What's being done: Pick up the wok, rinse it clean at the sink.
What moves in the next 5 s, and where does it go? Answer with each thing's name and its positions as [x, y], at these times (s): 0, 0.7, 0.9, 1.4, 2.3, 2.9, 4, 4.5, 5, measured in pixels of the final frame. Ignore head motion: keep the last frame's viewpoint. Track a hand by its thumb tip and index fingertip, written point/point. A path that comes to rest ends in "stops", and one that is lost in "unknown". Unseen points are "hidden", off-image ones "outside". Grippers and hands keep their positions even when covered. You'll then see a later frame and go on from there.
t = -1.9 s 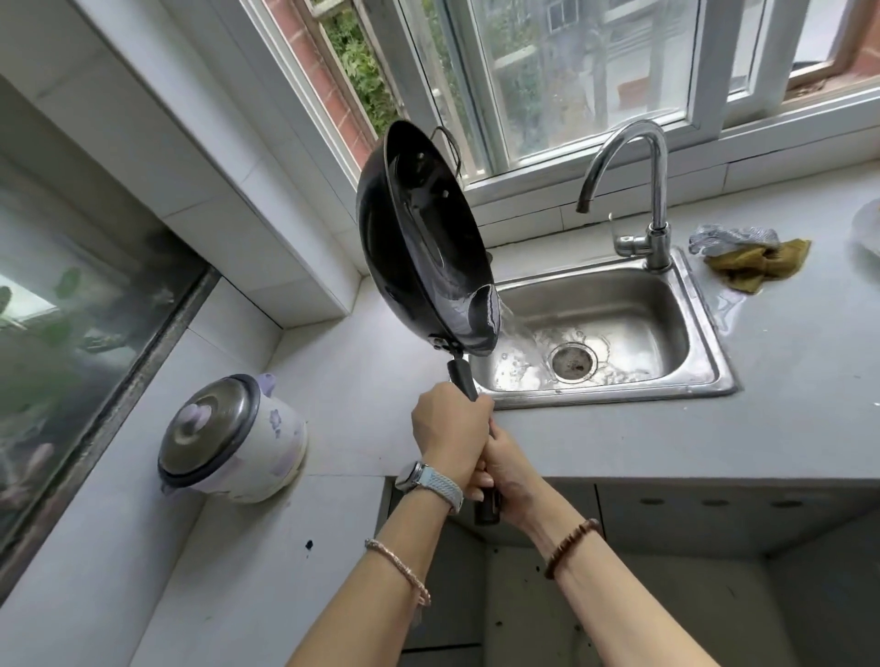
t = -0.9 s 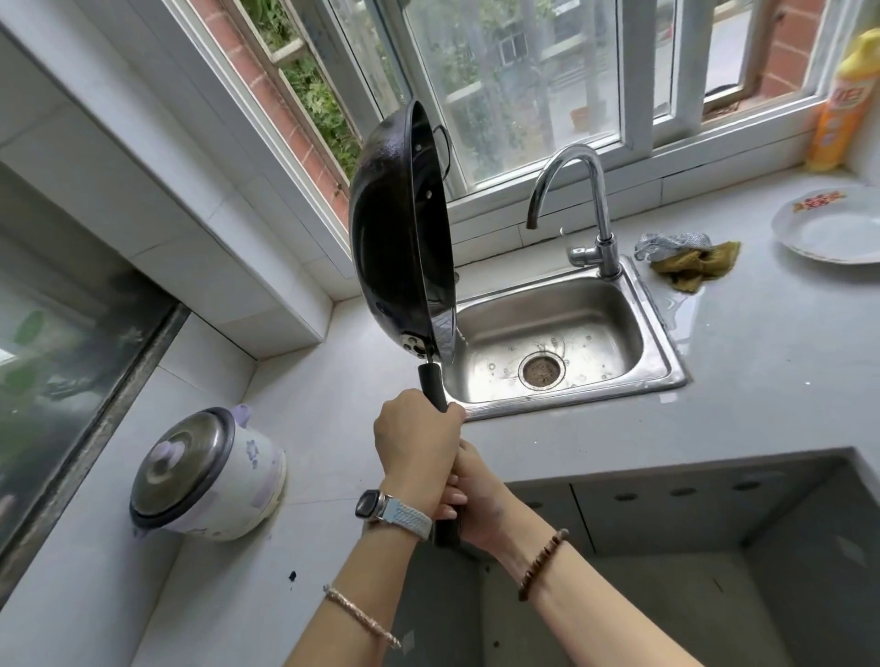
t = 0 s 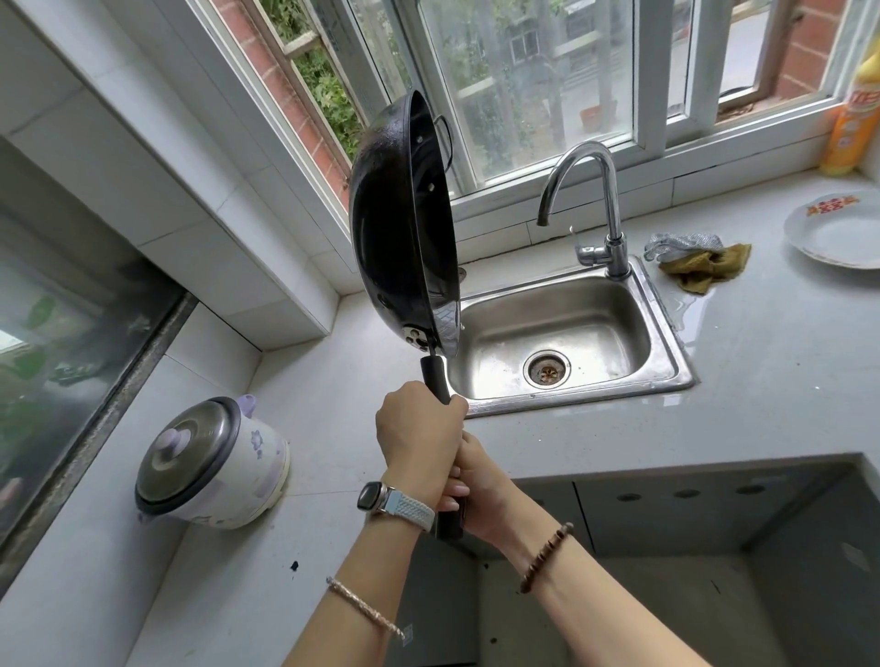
black wok: [406, 224] [400, 219] [401, 218] [402, 221] [405, 238] [413, 301] [366, 348] stops
left hand: [448, 389]/[439, 408] [440, 382]/[428, 398] [439, 378]/[426, 392] [441, 378]/[430, 394] [450, 386]/[438, 402] [508, 398]/[506, 416] [394, 379]/[405, 398] [386, 385]/[396, 397] [394, 415]/[402, 420]
right hand: [421, 436]/[445, 456] [415, 425]/[438, 454] [415, 420]/[444, 451] [414, 419]/[441, 440] [423, 427]/[447, 446] [490, 451]/[494, 451] [381, 411]/[378, 406] [367, 419]/[370, 415] [383, 445]/[383, 443]

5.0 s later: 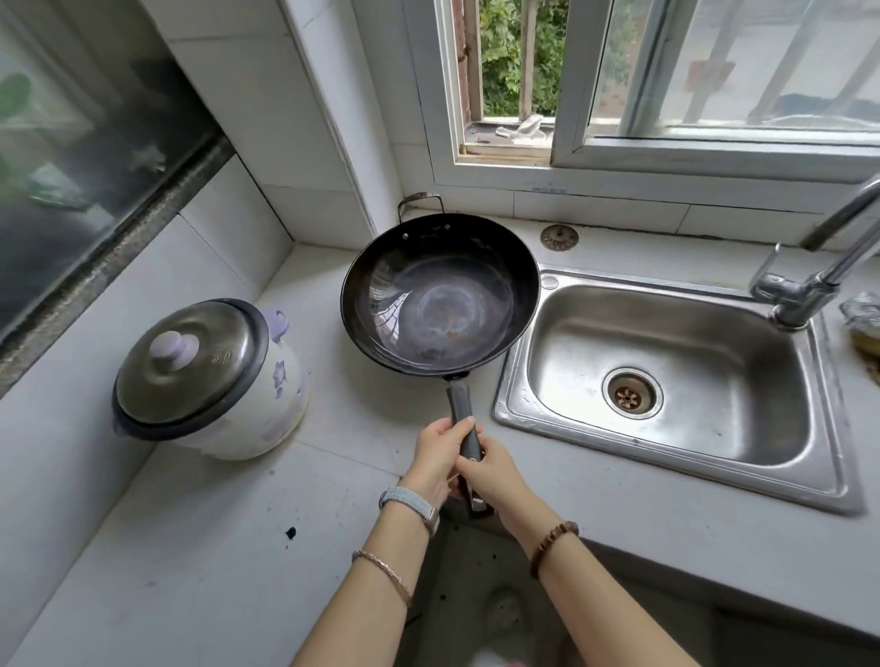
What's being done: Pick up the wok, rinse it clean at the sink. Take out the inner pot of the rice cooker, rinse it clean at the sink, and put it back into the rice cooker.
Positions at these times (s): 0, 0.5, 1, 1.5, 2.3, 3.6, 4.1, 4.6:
metal rice cooker lid with purple knob: [183, 362] [183, 362] [183, 362] [183, 362] [180, 356] [206, 649] [234, 644] [244, 620]
left hand: [471, 418]/[477, 427] [431, 469]/[419, 448] [169, 520]/[150, 499] [49, 526]/[25, 502] [25, 560]/[6, 537] outside outside [4, 666]/[5, 639]
right hand: [451, 458]/[452, 455] [483, 468]/[493, 433] [330, 416]/[327, 370] [192, 365]/[191, 336] [153, 350]/[156, 326] [152, 658]/[151, 622] [197, 659]/[200, 636] [124, 589]/[127, 556]

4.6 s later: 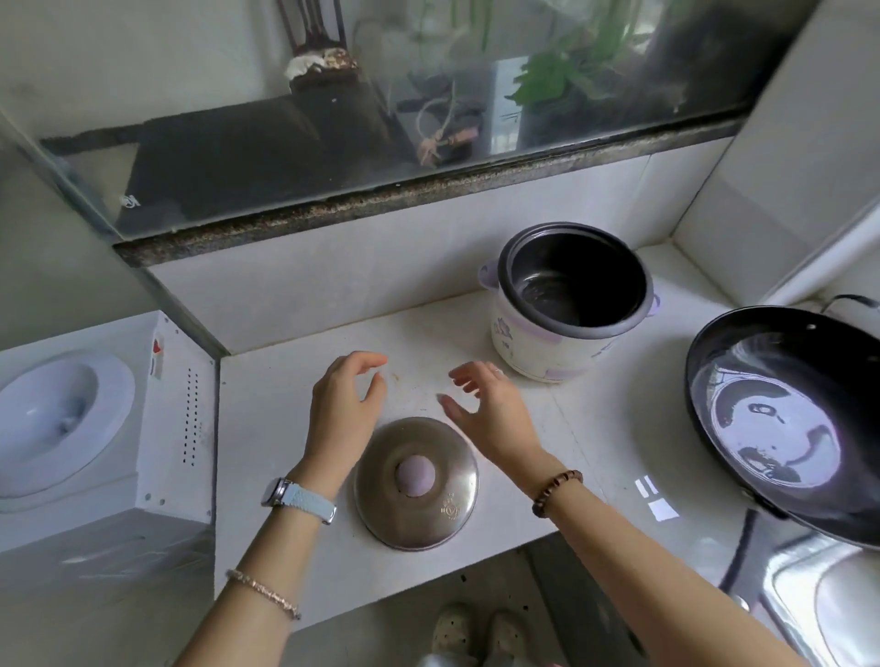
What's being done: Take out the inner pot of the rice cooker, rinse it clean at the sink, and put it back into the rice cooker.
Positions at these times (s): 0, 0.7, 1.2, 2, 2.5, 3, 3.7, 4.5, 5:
rice cooker inner pot: [575, 281] [573, 282] [576, 278] [800, 288] outside outside outside outside outside
left hand: [375, 373]/[383, 357] [509, 271]/[499, 268] [513, 267]/[504, 264] [683, 252]/[669, 233] outside outside outside outside outside
right hand: [440, 395]/[451, 376] [651, 299]/[660, 299] [649, 302]/[649, 311] outside outside outside outside outside outside

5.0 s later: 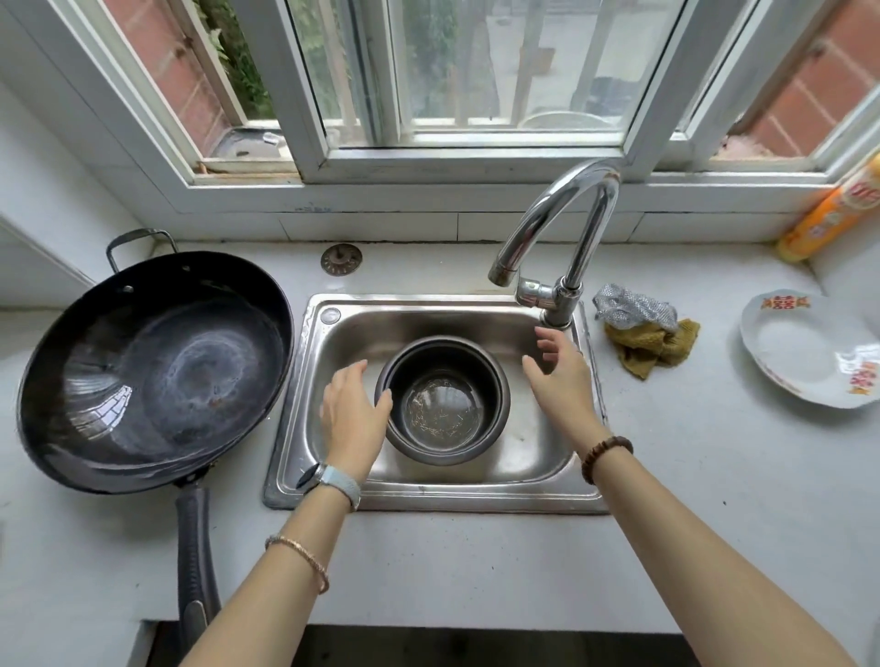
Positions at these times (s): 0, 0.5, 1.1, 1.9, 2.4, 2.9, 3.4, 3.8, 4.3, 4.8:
rice cooker inner pot: [443, 400] [443, 400] [443, 400] [443, 400] [443, 400] [441, 400] [441, 399] [439, 383] [447, 398] [453, 419]
left hand: [386, 389]/[363, 360] [384, 373]/[377, 347] [355, 394]/[352, 371] [365, 410]/[367, 393] [369, 404]/[381, 393] [373, 402]/[373, 394] [383, 391]/[371, 379] [367, 386]/[361, 364] [377, 381]/[367, 365] [378, 402]/[373, 395]
right hand: [528, 356]/[537, 330] [514, 312]/[527, 269] [513, 323]/[501, 265] [533, 366]/[526, 346] [518, 397]/[518, 386] [512, 391]/[513, 387] [506, 398]/[502, 401] [516, 387]/[506, 386] [526, 401]/[524, 407] [535, 393]/[528, 400]

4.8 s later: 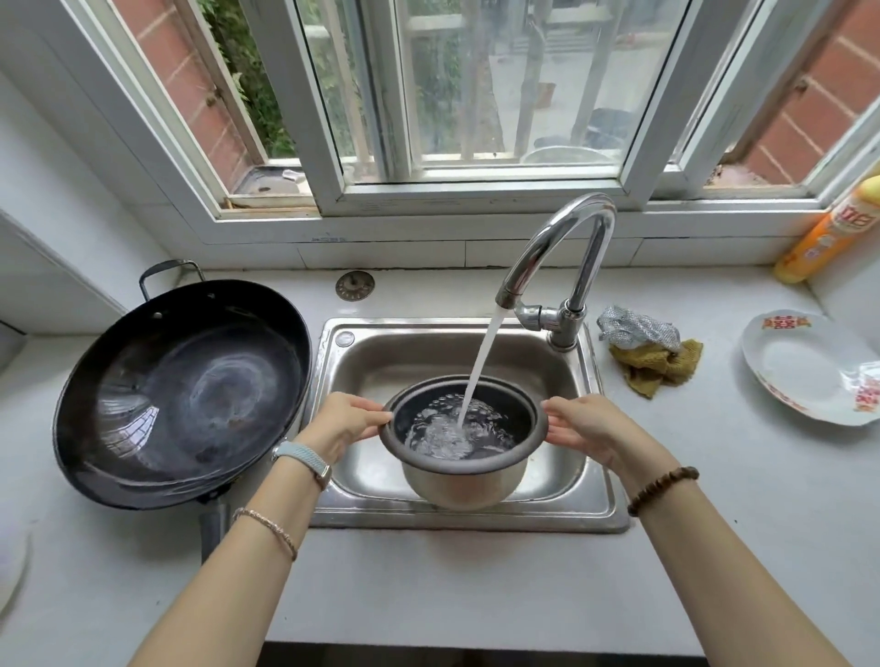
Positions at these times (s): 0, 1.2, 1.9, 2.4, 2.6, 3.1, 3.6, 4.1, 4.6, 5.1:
rice cooker inner pot: [463, 437] [447, 430] [398, 436] [382, 419] [375, 410] [364, 403] [448, 465] [501, 460] [518, 398] [485, 359]
left hand: [392, 421]/[386, 415] [400, 375]/[385, 364] [397, 342]/[384, 347] [406, 321]/[390, 325] [402, 308]/[390, 309] [389, 296]/[382, 295] [387, 398]/[367, 404] [420, 430]/[418, 434] [442, 408]/[438, 399] [417, 376]/[409, 364]
right hand: [542, 411]/[536, 418] [518, 463]/[514, 468] [465, 491]/[468, 494] [432, 494]/[435, 496] [420, 487]/[423, 488] [414, 483]/[413, 483] [524, 468]/[530, 475] [582, 445]/[588, 448] [588, 399]/[597, 379] [555, 371]/[562, 351]

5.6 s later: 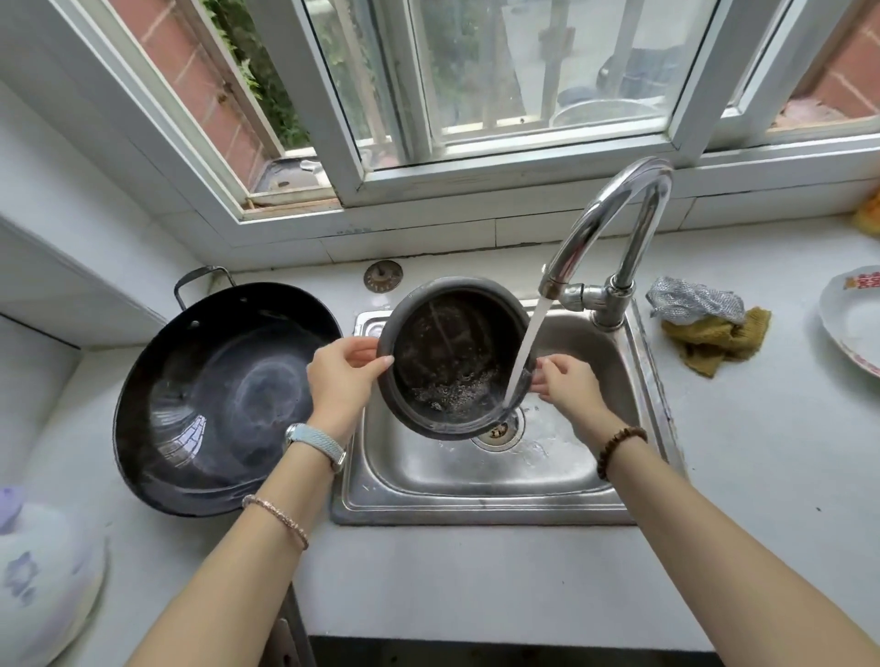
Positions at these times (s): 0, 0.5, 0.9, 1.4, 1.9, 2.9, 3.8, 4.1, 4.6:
rice cooker inner pot: [455, 358] [470, 427] [530, 441] [525, 396] [512, 429] [502, 408] [495, 468] [456, 470] [437, 432]
left hand: [391, 354]/[381, 342] [402, 389]/[391, 387] [450, 442]/[449, 443] [444, 407]/[436, 395] [428, 405]/[423, 406] [433, 420]/[420, 405] [418, 432]/[410, 434] [403, 401]/[394, 403] [424, 344]/[403, 335]
right hand: [548, 364]/[532, 369] [556, 415]/[555, 436] [613, 389]/[622, 406] [618, 382]/[607, 390] [605, 389]/[605, 412] [586, 400]/[590, 416] [590, 457]/[605, 466] [541, 491]/[553, 498] [503, 484]/[509, 487]

